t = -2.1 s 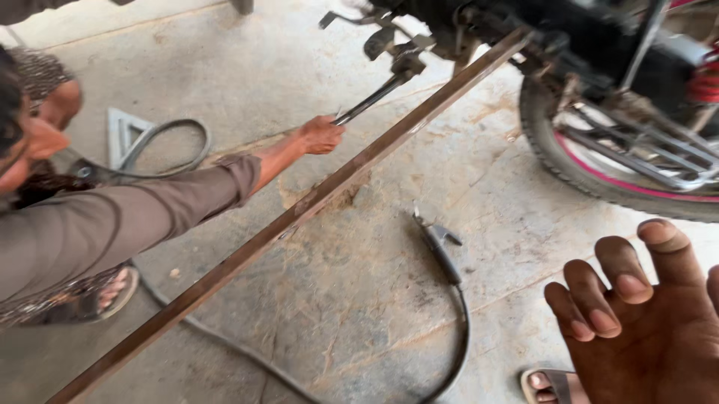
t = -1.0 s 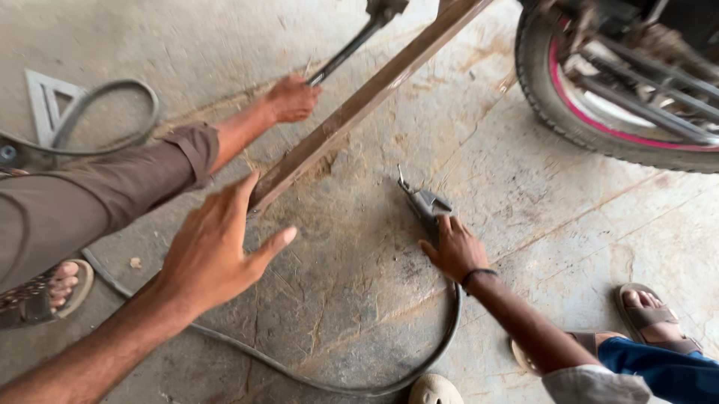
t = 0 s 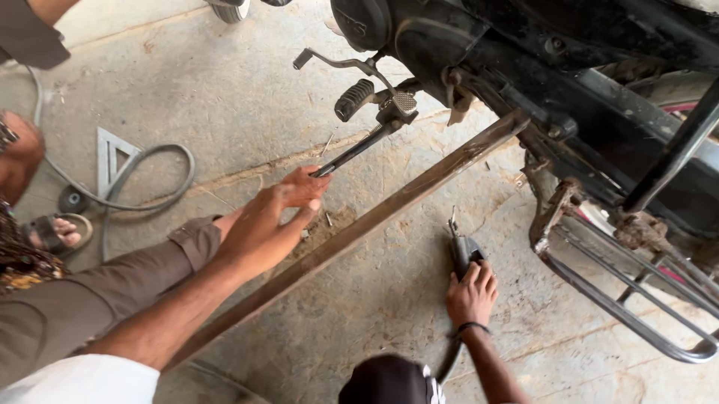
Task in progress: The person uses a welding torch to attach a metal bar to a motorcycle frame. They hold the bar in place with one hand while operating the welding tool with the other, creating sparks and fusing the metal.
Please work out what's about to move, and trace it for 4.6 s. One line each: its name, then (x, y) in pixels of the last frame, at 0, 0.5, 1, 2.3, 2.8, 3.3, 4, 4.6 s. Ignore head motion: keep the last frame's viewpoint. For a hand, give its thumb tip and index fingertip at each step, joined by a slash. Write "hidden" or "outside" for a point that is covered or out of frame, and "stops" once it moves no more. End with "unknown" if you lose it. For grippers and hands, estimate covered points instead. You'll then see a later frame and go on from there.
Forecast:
welding electrode holder: (465, 255) (467, 258) (477, 271) (480, 263) (489, 224) (469, 238) (456, 155) (449, 154)
left hand: (315, 205)/(320, 193) (373, 143)/(336, 114) (382, 106)/(388, 114) (368, 161)/(355, 170) (366, 161)/(353, 171) (370, 158)/(359, 171) (377, 156)/(361, 155) (370, 153)/(352, 141)
right hand: (449, 263)/(474, 250) (452, 274)/(481, 247) (466, 291)/(490, 264) (475, 260)/(494, 252) (488, 231)/(505, 225) (469, 247)/(486, 236) (463, 158)/(490, 142) (466, 147)/(465, 137)

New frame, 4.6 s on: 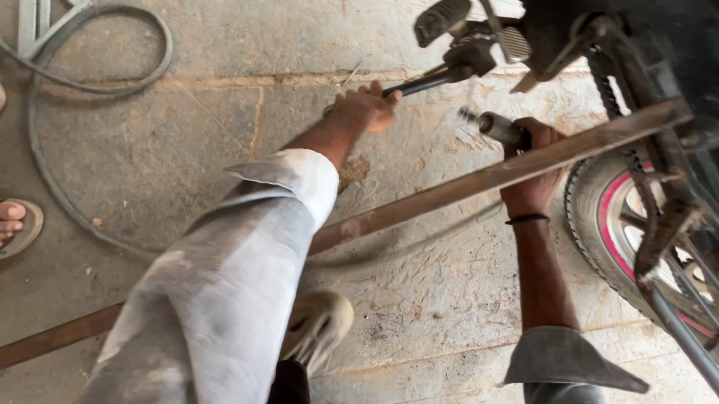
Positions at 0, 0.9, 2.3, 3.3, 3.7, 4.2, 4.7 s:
welding electrode holder: (506, 131) (524, 134) (540, 145) (492, 265) (497, 266) (515, 251) (533, 266)
left hand: (397, 99)/(376, 78) (406, 102)/(385, 98) (403, 101)/(382, 100) (391, 109)/(369, 100) stops
right hand: (513, 126)/(519, 114) (519, 147)/(553, 118) (530, 166)/(571, 143) (478, 269)/(520, 269) (470, 275)/(524, 273) (486, 253)/(545, 242) (502, 268)/(559, 271)

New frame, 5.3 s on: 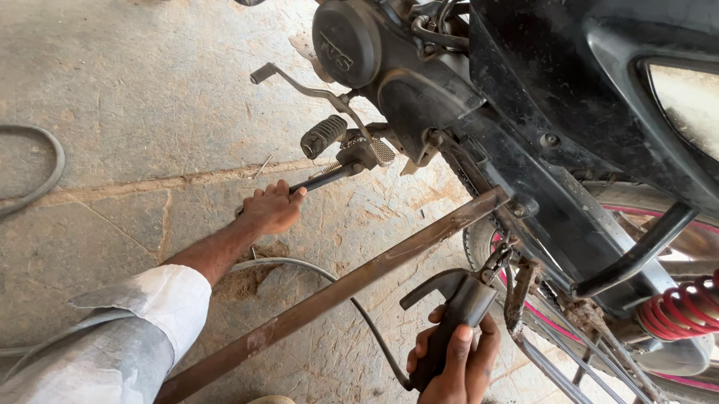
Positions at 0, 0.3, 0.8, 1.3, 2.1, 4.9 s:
welding electrode holder: (461, 318) (462, 317) (459, 315) (457, 325) (476, 305) (406, 340)
left hand: (303, 191)/(285, 190) (300, 188)/(283, 191) (302, 190)/(285, 190) (303, 190)/(287, 195) (303, 192)/(286, 196) (318, 205)/(313, 193)
right hand: (471, 324)/(475, 305) (467, 329)/(471, 311) (472, 333)/(472, 315) (473, 337)/(471, 318) (502, 309)/(481, 283) (388, 321)/(415, 305)

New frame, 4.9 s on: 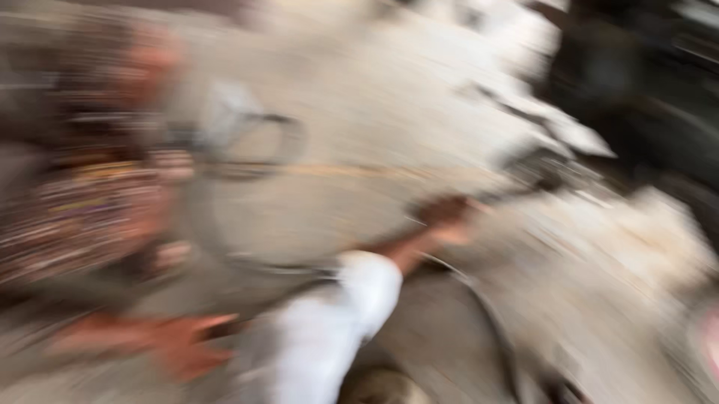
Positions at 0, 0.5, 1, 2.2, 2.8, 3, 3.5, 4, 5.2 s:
welding electrode holder: (556, 389) hidden hidden outside outside outside outside outside outside
long rusty metal bar: (408, 324) (408, 324) (408, 324) (393, 270) (390, 249) (389, 249) (374, 250) (375, 244) (369, 244)
left hand: (477, 216)/(473, 203) (460, 220)/(469, 203) (459, 223)/(472, 208) (471, 189)/(465, 199) (474, 189)/(464, 202) (477, 191)/(463, 212) (476, 188)/(462, 198) (489, 195)/(477, 191) (476, 209)/(458, 219)

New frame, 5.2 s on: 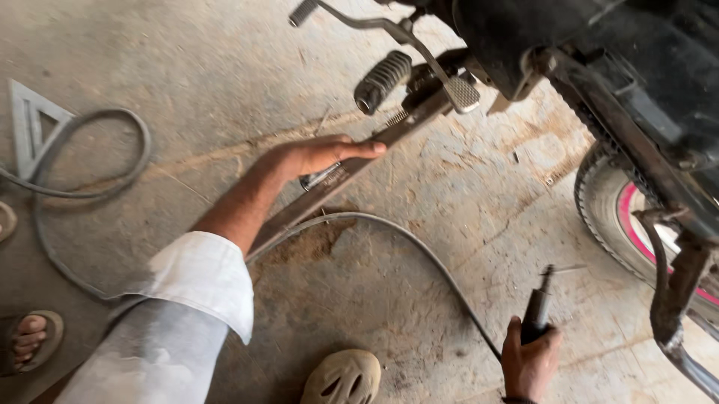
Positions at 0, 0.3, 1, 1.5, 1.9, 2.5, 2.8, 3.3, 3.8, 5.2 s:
welding electrode holder: (536, 314) (463, 246) (459, 196) (446, 186) (469, 198) (497, 264) (495, 284) (495, 284) (500, 283) (506, 146)
long rusty metal bar: (270, 232) (272, 230) (285, 223) (271, 229) (297, 210) (294, 219) (283, 227) (262, 236) (257, 237) (295, 223)
left hand: (376, 151)/(370, 165) (377, 151)/(375, 156) (383, 153)/(374, 163) (378, 152)/(370, 168) (390, 148)/(407, 150) (394, 148)/(401, 146) (384, 150)/(392, 147) (368, 152)/(356, 166) (366, 153)/(353, 160) (398, 147)/(393, 144)
right hand: (512, 312)/(543, 322) (462, 261)/(485, 250) (475, 203)/(462, 200) (451, 198)/(458, 183) (467, 204)/(464, 202) (476, 241)/(502, 222) (373, 318)/(394, 278) (395, 303)/(411, 286) (496, 264)/(484, 264) (486, 163)/(540, 108)

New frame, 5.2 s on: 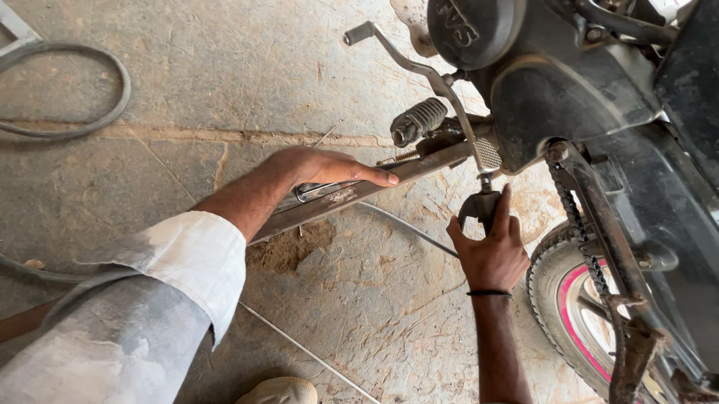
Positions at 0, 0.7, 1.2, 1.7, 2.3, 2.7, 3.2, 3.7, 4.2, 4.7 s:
welding electrode holder: (484, 210) (477, 231) hidden hidden (467, 235) (471, 208) (478, 218) (472, 207) stops
long rusty metal bar: (264, 229) (269, 226) (165, 262) (139, 270) (250, 227) (255, 226) (256, 228) stops
left hand: (391, 183)/(379, 179) (391, 183)/(378, 177) (396, 175)/(404, 173) (395, 170)/(418, 177) (381, 180)/(365, 183) (383, 178)/(371, 179) stops
right hand: (456, 221)/(513, 186) (447, 237)/(504, 212) unknown

